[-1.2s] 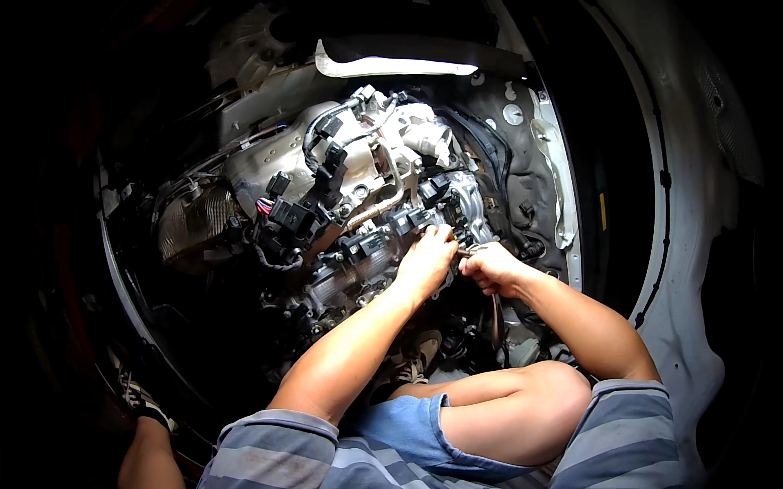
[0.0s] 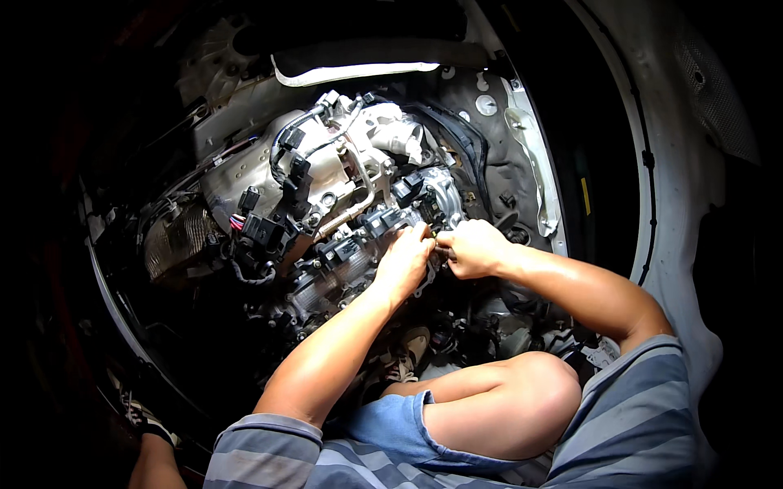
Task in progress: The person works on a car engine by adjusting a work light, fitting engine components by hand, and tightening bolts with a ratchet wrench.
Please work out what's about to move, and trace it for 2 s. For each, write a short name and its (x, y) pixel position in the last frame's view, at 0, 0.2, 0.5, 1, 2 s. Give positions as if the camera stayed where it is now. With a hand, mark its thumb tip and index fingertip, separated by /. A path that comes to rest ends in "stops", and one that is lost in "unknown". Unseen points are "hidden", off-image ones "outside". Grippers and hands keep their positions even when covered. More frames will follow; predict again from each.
metal ratchet wrench: (445, 249) (443, 178) (462, 181) (458, 185) (424, 287)
left hand: (424, 253)/(430, 249) (424, 251)/(429, 247) (426, 255)/(430, 250) (429, 253)/(434, 246) (389, 315)/(388, 296)
right hand: (455, 259)/(454, 253) (447, 266)/(448, 247) (433, 251)/(448, 245) (443, 251)/(456, 240) (423, 293)/(442, 289)

